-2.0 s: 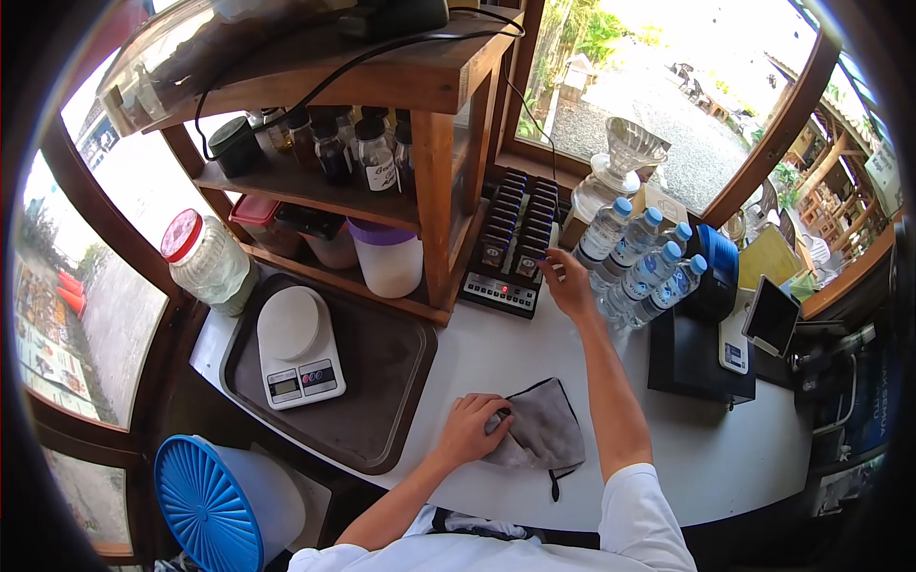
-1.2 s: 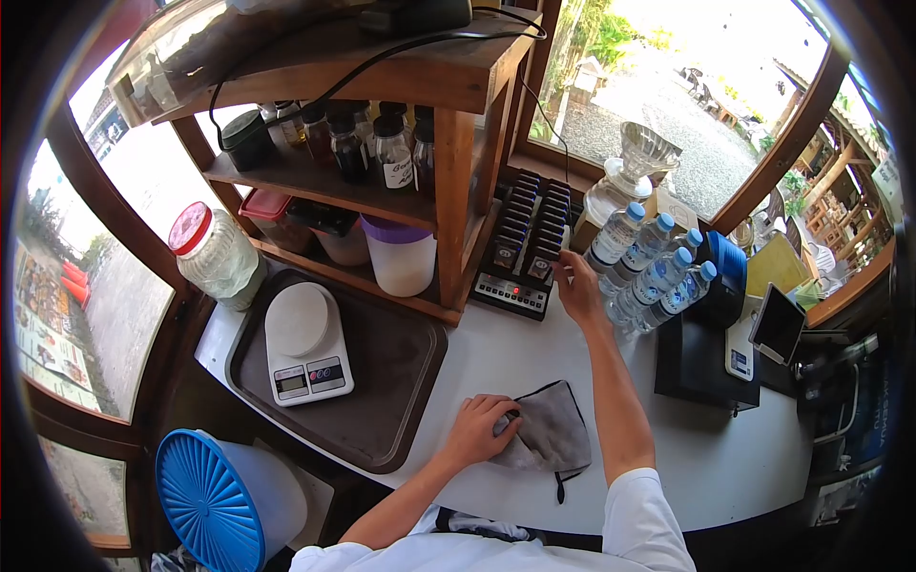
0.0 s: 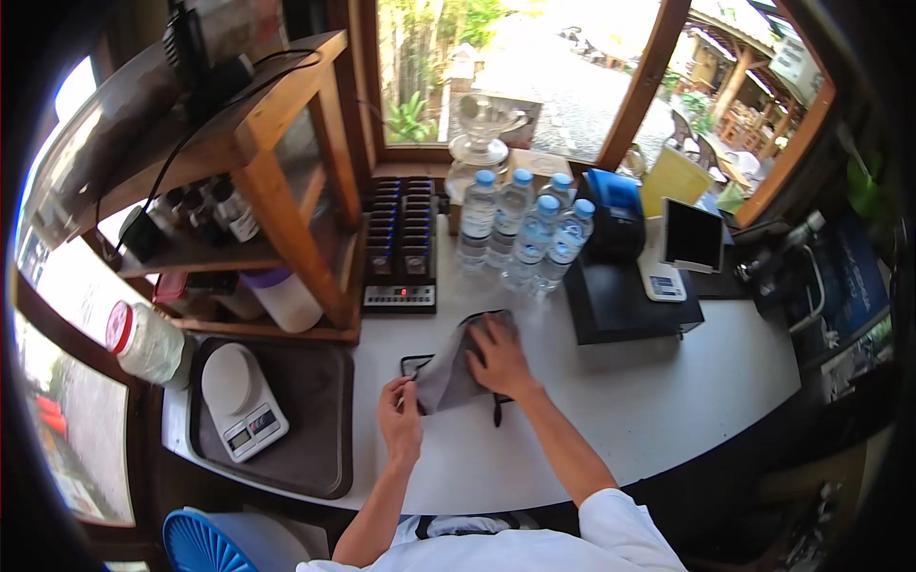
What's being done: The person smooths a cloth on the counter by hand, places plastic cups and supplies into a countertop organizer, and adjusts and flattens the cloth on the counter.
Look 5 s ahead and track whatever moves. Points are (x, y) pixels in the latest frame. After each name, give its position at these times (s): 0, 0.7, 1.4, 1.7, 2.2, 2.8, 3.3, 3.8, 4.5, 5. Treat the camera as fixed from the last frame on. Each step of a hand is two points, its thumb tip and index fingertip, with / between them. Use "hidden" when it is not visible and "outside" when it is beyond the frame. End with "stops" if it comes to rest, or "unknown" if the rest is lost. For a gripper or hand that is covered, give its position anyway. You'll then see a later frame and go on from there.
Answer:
gray cloth with black trim: (458, 366) (461, 439) (493, 423) (519, 455) (478, 430) (510, 392) (557, 432) (615, 437) (518, 422) (571, 419)
left hand: (412, 389)/(410, 382) (384, 411)/(387, 406) (521, 431)/(504, 389) (481, 450)/(484, 437) (401, 433)/(402, 427) (410, 432)/(412, 424) (544, 458)/(528, 426) (578, 447)/(575, 435) (549, 415)/(512, 388) (595, 423)/(577, 390)
right hand: (475, 360)/(477, 333) (535, 389)/(528, 372) (530, 410)/(538, 390) (499, 415)/(527, 391) (455, 404)/(484, 365) (489, 374)/(515, 339) (542, 417)/(560, 381) (604, 430)/(614, 398) (639, 449)/(647, 430) (660, 488)/(660, 478)

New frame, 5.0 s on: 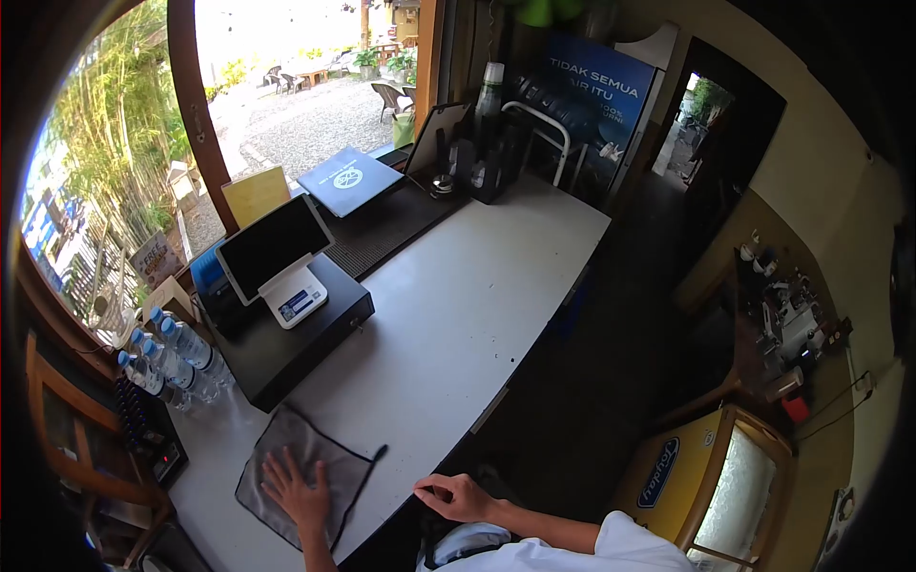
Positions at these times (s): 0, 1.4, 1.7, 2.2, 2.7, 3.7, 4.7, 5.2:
gray cloth with black trim: (303, 478) (521, 288) (494, 261) (506, 258) stops
stack of clear plastic cups with green print: (490, 93) (490, 93) (490, 93) (490, 93) (493, 79) (542, 57) (501, 66) (495, 61)
left hand: (323, 469)/(287, 452) (545, 282)/(522, 263) (517, 248)/(495, 237) (518, 217)/(516, 211) (522, 132)/(524, 123) (508, 85)/(481, 76) (509, 93)/(478, 75) (507, 104)/(478, 84)
right hand: (422, 492)/(416, 481) (578, 309)/(568, 309) (569, 248)/(558, 247) (511, 89)/(515, 81) (496, 59)/(492, 58) (558, 44)/(554, 42) (499, 63)/(510, 45) (496, 80)/(500, 58)

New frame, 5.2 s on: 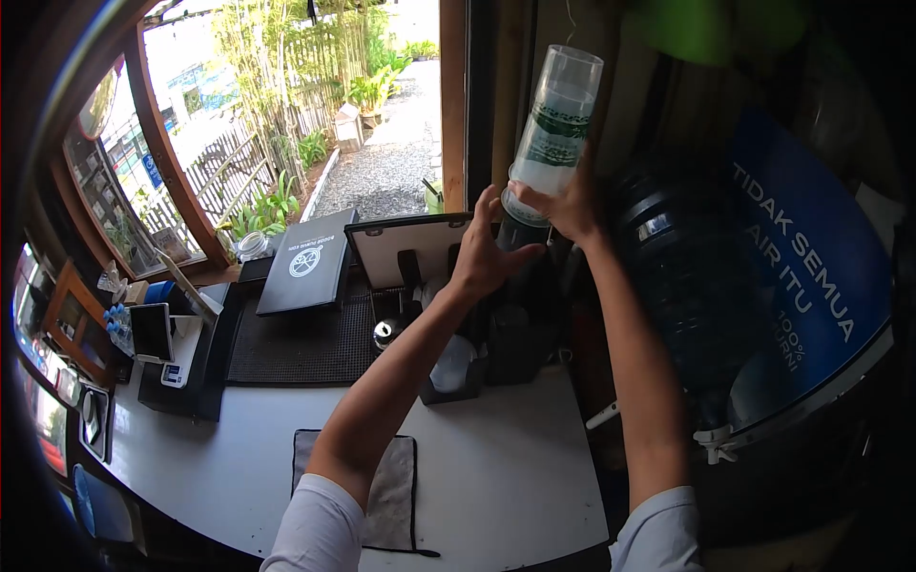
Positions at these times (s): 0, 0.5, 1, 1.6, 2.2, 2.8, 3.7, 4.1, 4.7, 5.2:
stack of clear plastic cups with green print: (554, 136) (635, 89) (558, 119) (545, 134) (591, 83) (532, 127) (555, 93) (536, 129) (562, 88) (575, 70)
left hand: (539, 253)/(490, 185) (538, 224)/(505, 181) (541, 218)/(489, 162) (532, 250)/(487, 183) (540, 224)/(500, 172) (535, 229)/(485, 168) (539, 217)/(481, 171) (533, 228)/(490, 173) (529, 250)/(486, 197) (530, 237)/(496, 199)
right hand: (514, 189)/(566, 130) (547, 142)/(607, 87) (507, 163)/(567, 111) (507, 201)/(556, 130) (520, 146)/(587, 84) (503, 201)/(552, 121) (503, 167)/(568, 94) (495, 208)/(539, 136) (514, 175)/(567, 106) (520, 156)/(575, 89)

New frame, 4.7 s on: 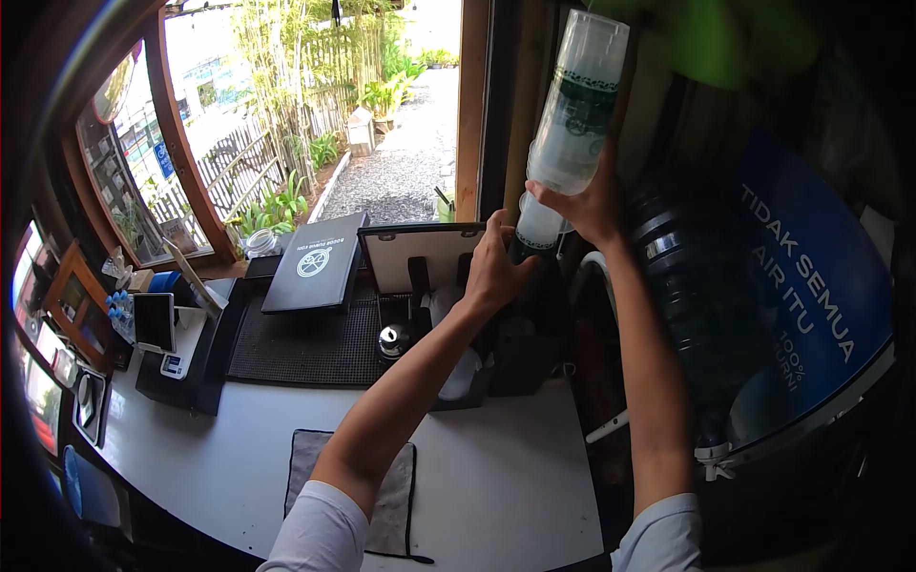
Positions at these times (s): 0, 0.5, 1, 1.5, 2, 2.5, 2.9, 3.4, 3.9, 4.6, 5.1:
stack of clear plastic cups with green print: (580, 104) (595, 88) (569, 114) (550, 150) (565, 116) (568, 103) (565, 136) (559, 151) (567, 123) (576, 136) (553, 150)
left hand: (540, 263)/(500, 209) (541, 250)/(509, 211) (544, 238)/(501, 196) (535, 249)/(505, 201) (537, 275)/(491, 215) (541, 254)/(502, 206) (540, 244)/(503, 200) (532, 253)/(491, 198) (540, 260)/(499, 210) (544, 243)/(501, 190) (538, 256)/(496, 196)
right hand: (530, 189)/(584, 122) (537, 170)/(594, 106) (520, 187)/(576, 129) (511, 235)/(549, 170) (530, 207)/(573, 140) (531, 193)/(578, 130) (519, 214)/(564, 159) (514, 231)/(551, 173) (524, 210)/(570, 143) (523, 201)/(573, 145) (508, 237)/(555, 167)

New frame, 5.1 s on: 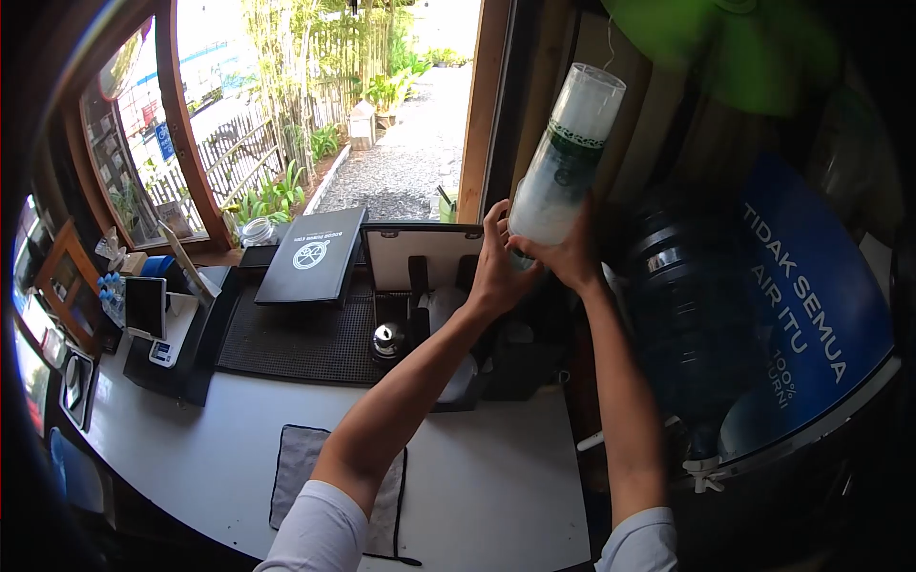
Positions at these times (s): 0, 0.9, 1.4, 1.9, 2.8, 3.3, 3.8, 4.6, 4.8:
stack of clear plastic cups with green print: (565, 157) (575, 153) (583, 155) (591, 150) (571, 157) (583, 135) (584, 159) (588, 148) (593, 143)
right hand: (515, 242)/(566, 175) (522, 234)/(570, 174) (528, 228)/(575, 171) (532, 217)/(575, 164) (520, 237)/(576, 175) (528, 223)/(589, 155) (523, 237)/(585, 176) (535, 225)/(597, 165) (536, 218)/(592, 159)

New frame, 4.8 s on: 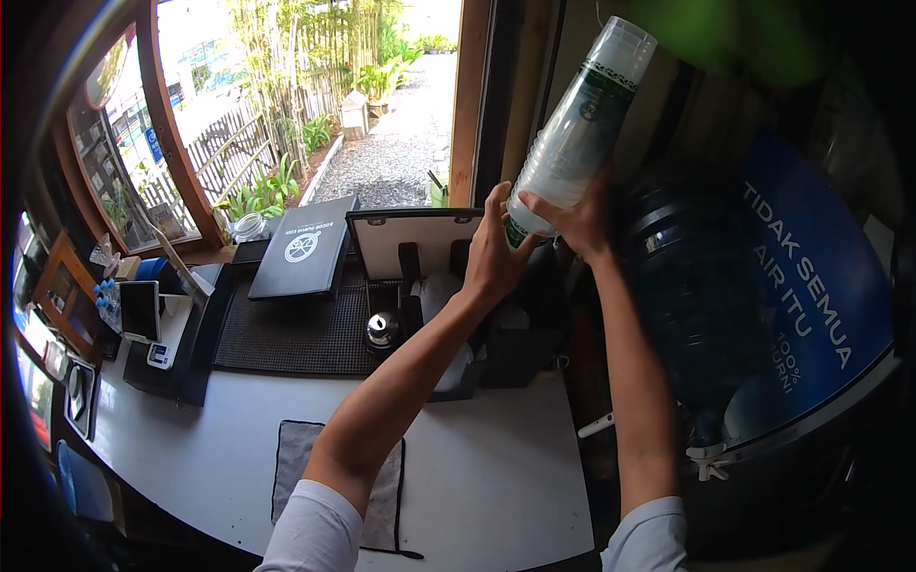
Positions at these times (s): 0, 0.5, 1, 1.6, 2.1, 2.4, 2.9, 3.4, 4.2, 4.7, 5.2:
stack of clear plastic cups with green print: (584, 119) (582, 126) (572, 119) (547, 162) (541, 155) (540, 178) (538, 195) stops
left hand: (541, 237)/(504, 182) (539, 247)/(488, 189) (539, 250)/(497, 192) (525, 265)/(496, 198) (555, 199)/(514, 150) (547, 224)/(508, 178) (542, 247)/(506, 207) (495, 245)/(487, 224) (383, 295)/(389, 301) (409, 357)/(409, 366) (424, 359)/(409, 368)
right hand: (526, 198)/(584, 136) (521, 207)/(577, 144) (519, 207)/(580, 141) (504, 243)/(559, 178) (499, 244)/(543, 184) (497, 263)/(531, 202) (524, 246)/(568, 161) (519, 177)/(545, 136) (457, 269)/(449, 258) (445, 374)/(440, 360) (449, 367)/(438, 345)

